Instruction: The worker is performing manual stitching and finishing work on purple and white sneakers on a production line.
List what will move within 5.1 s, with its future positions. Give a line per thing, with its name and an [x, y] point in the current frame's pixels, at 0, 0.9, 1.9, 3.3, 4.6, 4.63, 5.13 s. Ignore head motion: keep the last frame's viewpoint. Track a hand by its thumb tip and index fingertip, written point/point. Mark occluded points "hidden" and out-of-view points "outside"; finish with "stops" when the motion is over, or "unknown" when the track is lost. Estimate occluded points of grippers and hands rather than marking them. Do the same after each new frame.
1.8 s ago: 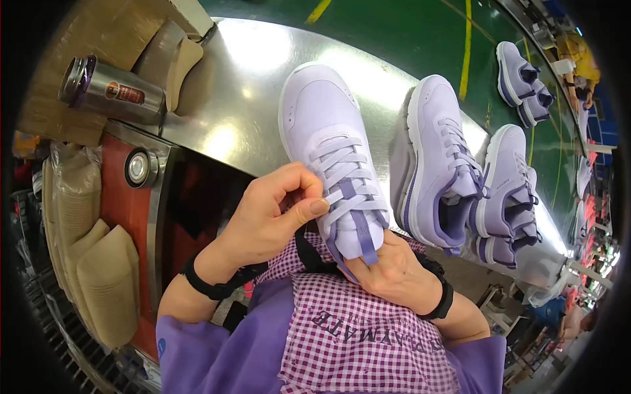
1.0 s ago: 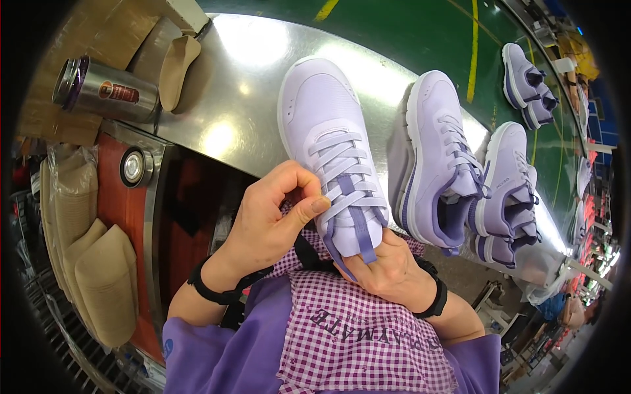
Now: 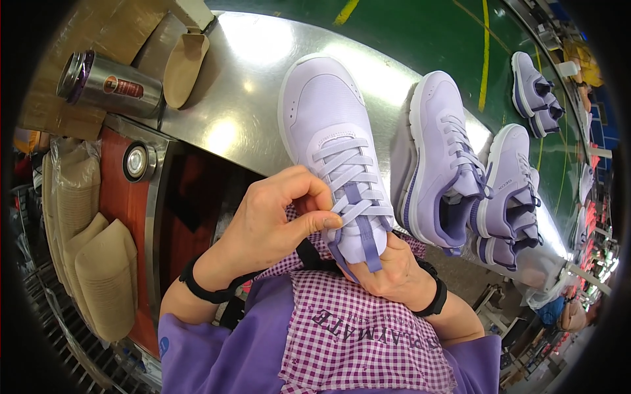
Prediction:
lavender and white sneaker: [333, 160] [331, 172] [343, 168] [346, 167] stops
left hand: [336, 225]/[322, 210] [324, 181]/[310, 182] [340, 196]/[333, 203] [336, 200]/[331, 189] [344, 232]/[332, 163] [347, 235]/[337, 166] [366, 187]/[381, 170]
right hand: [346, 257]/[341, 243] [405, 240]/[427, 221] [347, 273]/[345, 242] [344, 266]/[344, 235] [341, 269]/[340, 234] [341, 268]/[341, 233] [346, 262]/[345, 238]

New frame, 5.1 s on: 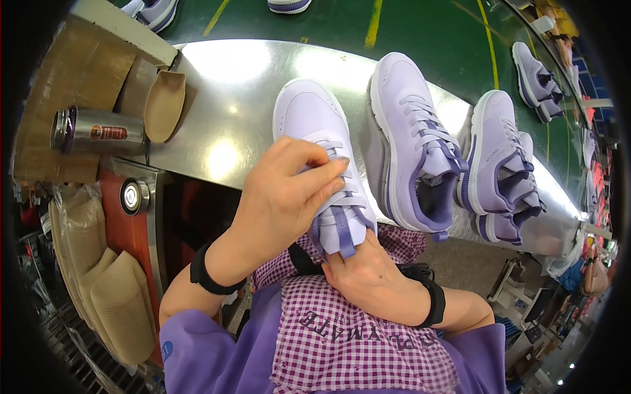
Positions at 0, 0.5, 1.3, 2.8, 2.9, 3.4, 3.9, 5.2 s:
lavender and white sneaker: [320, 165] [316, 164] [330, 166] [462, 34] stops
lavender and white sneaker: [289, 5] [289, 5] [289, 5] outside outside [416, 115] [400, 116] [399, 137]
lavender and white sneaker: [158, 14] [158, 14] [158, 14] [158, 14] [158, 14] [158, 14] outside [326, 94]
left hand: [332, 185]/[342, 165] [344, 192]/[329, 182] [304, 146]/[298, 128] [319, 166]/[308, 138] [321, 165]/[311, 138] [295, 150]/[292, 123] [194, 4]/outside [394, 187]/[411, 163]
right hand: [335, 262]/[330, 239] [337, 267]/[329, 254] [336, 273]/[341, 239] [329, 13]/outside [342, 17]/outside [384, 225]/[403, 205] [368, 193]/[390, 203] [363, 232]/[379, 216]

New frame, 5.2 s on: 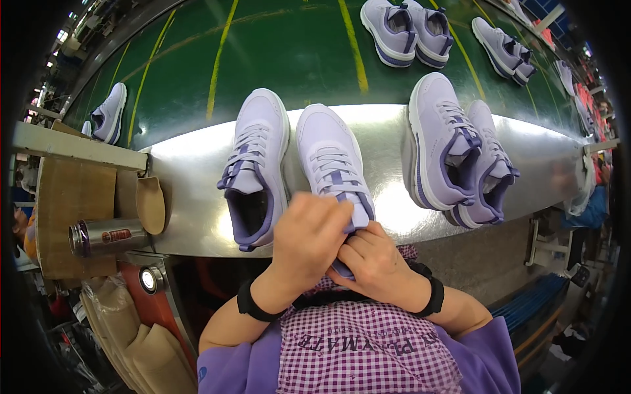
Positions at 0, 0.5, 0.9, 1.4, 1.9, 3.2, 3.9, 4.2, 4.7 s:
lavender and white sneaker: [333, 177] [326, 186] [327, 184] [331, 189] [341, 193] [343, 186] [340, 189] stops
left hand: [339, 225]/[341, 202] [321, 233]/[313, 199] [326, 227]/[313, 200] [337, 217]/[327, 171] [336, 220]/[342, 177] [343, 216]/[326, 175] [332, 231]/[324, 193] [331, 202]/[320, 196] [321, 189]/[316, 206]
right hand: [332, 267]/[337, 252] [332, 272]/[335, 258] [335, 272]/[346, 263] [361, 207]/[361, 190] [373, 216]/[379, 210] [373, 223]/[366, 185] [370, 224]/[359, 198] [371, 224]/[353, 206] [361, 224]/[349, 209]

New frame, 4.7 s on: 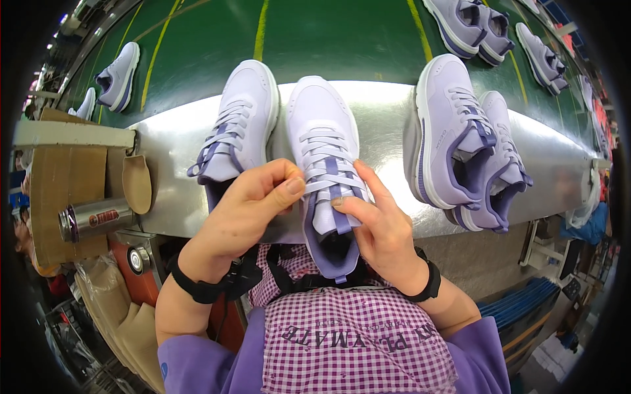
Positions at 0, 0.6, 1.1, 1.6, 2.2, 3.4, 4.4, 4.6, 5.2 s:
lavender and white sneaker: [324, 172] [319, 171] [318, 177] [319, 184] [317, 185] [314, 189] [323, 185] [320, 186] [339, 153]
lavender and white sneaker: [238, 138] [238, 138] [238, 138] [238, 138] [238, 138] [238, 138] [238, 138] [238, 138] [241, 165]
left hand: [303, 178]/[298, 195] [321, 229]/[315, 193] [307, 222]/[326, 193] [315, 225]/[322, 207] [293, 225]/[318, 215] [308, 239]/[298, 199] [323, 234]/[298, 192] [324, 231]/[302, 192] [278, 243]/[261, 228]
right hand: [350, 216]/[336, 200] [354, 210]/[346, 184] [355, 212]/[358, 163] [362, 222]/[351, 204] [351, 212]/[349, 197] [357, 218]/[334, 208] [359, 242]/[363, 184] [358, 240]/[360, 185] [389, 175]/[390, 130]

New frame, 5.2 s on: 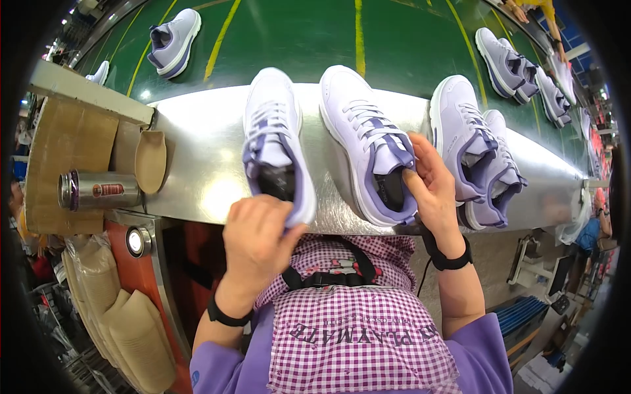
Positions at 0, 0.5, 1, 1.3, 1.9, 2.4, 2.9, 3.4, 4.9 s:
lavender and white sneaker: [370, 146] [366, 145] [366, 145] [366, 145] [366, 145] [366, 145] [366, 145] [376, 170] [367, 192]
lavender and white sneaker: [276, 148] [280, 170] [287, 167] [294, 203] [296, 203] [299, 200] [278, 190] [268, 162] [268, 162]
left hand: [299, 228]/[289, 209] [297, 203]/[285, 179] [302, 211]/[308, 188] [289, 230]/[261, 187] [308, 236]/[286, 183] [308, 232]/[289, 188] [274, 217]/[284, 195] [310, 245]/[324, 212] [364, 249]/[346, 246]
right hand: [406, 173]/[408, 135] [310, 272]/[312, 240] [301, 264]/[303, 245] [324, 243]/[321, 231] [321, 237]/[330, 229] [330, 235]/[334, 222] [420, 182]/[436, 136] [409, 203]/[410, 157] [371, 236]/[391, 180]

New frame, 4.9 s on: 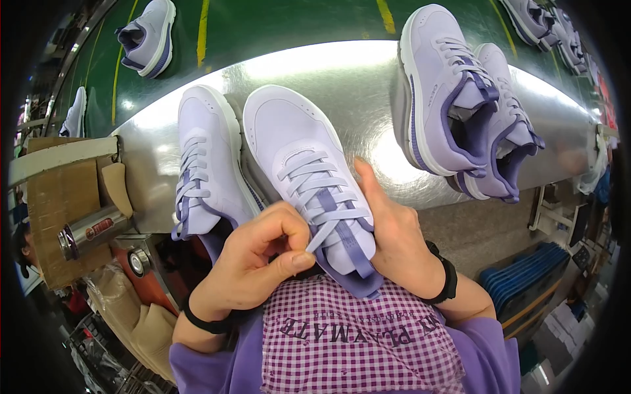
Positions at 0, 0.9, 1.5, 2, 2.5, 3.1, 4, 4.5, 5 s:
lavender and white sneaker: [313, 187] [302, 196] [292, 167] [290, 73] outside stops
lavender and white sneaker: [210, 169] [210, 169] [210, 169] [213, 81] outside outside stops
lavender and white sneaker: [147, 38] [147, 38] [147, 38] [147, 38] [147, 38] [238, 77] [295, 161] [298, 177] [295, 177]
left hand: [315, 259]/[297, 255] [298, 253]/[288, 236] [273, 266]/[266, 221] [293, 176]/[273, 135] outside [253, 132]/[240, 100] [291, 224]/[302, 206] [297, 215]/[259, 169] [297, 219]/[261, 171]
right hand: [344, 224]/[358, 155] [343, 230]/[347, 165] [331, 189]/[332, 129] [333, 187]/[345, 137] [339, 179]/[345, 145] [347, 173]/[355, 139] [323, 215]/[323, 157] [308, 221]/[319, 201] [309, 235]/[317, 214]

